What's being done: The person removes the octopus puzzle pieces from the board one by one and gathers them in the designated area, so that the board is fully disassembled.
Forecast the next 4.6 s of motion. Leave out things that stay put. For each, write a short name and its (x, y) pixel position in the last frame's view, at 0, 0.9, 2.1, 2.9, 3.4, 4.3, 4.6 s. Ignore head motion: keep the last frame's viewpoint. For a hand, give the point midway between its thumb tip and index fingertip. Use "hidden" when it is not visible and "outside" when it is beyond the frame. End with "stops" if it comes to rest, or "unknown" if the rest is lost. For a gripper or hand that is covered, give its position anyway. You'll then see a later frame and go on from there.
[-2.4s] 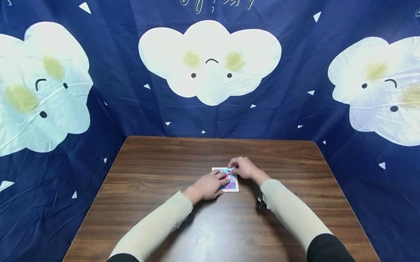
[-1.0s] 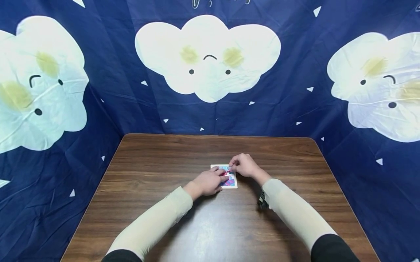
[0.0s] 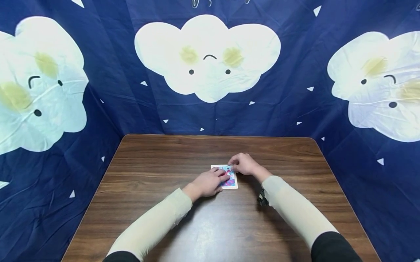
light blue corner puzzle piece with pink tentacle: (232, 168) (247, 162) (271, 166) stops
left hand: (221, 185) (221, 185) (221, 184) (221, 185) (220, 185) (213, 185) (212, 185)
right hand: (225, 167) (243, 160) (268, 164) (268, 163) (256, 159) (226, 167) (222, 169)

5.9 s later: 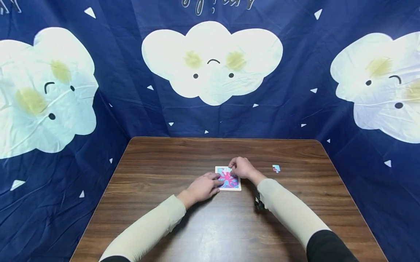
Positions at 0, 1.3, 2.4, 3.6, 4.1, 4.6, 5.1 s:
blue and pink edge puzzle piece with tabs: (228, 171) (228, 170) (245, 167) (264, 167) stops
right hand: (225, 171) (224, 169) (243, 165) (263, 166) (262, 167) (262, 167) (254, 165)

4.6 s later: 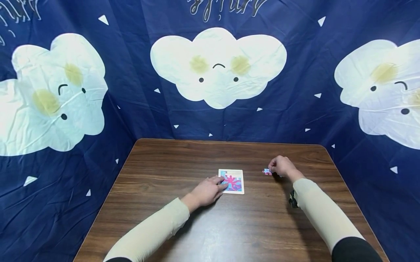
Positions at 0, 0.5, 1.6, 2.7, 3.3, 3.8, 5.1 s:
right hand: (266, 170) (257, 168) (225, 172) (221, 173) (219, 174) (220, 173) (228, 169)

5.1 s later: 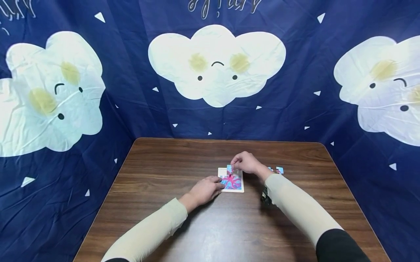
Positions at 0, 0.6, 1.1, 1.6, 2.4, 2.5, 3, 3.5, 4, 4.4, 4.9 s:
light blue corner puzzle piece with pink tab: (230, 170) (246, 166) (254, 167) (255, 169) (254, 169) (254, 168) (254, 169) hidden hidden hidden hidden
right hand: (227, 167) (243, 165) (252, 166) (252, 168) (251, 167) (251, 167) (249, 167) (242, 170) (233, 178) (230, 179) (229, 179)

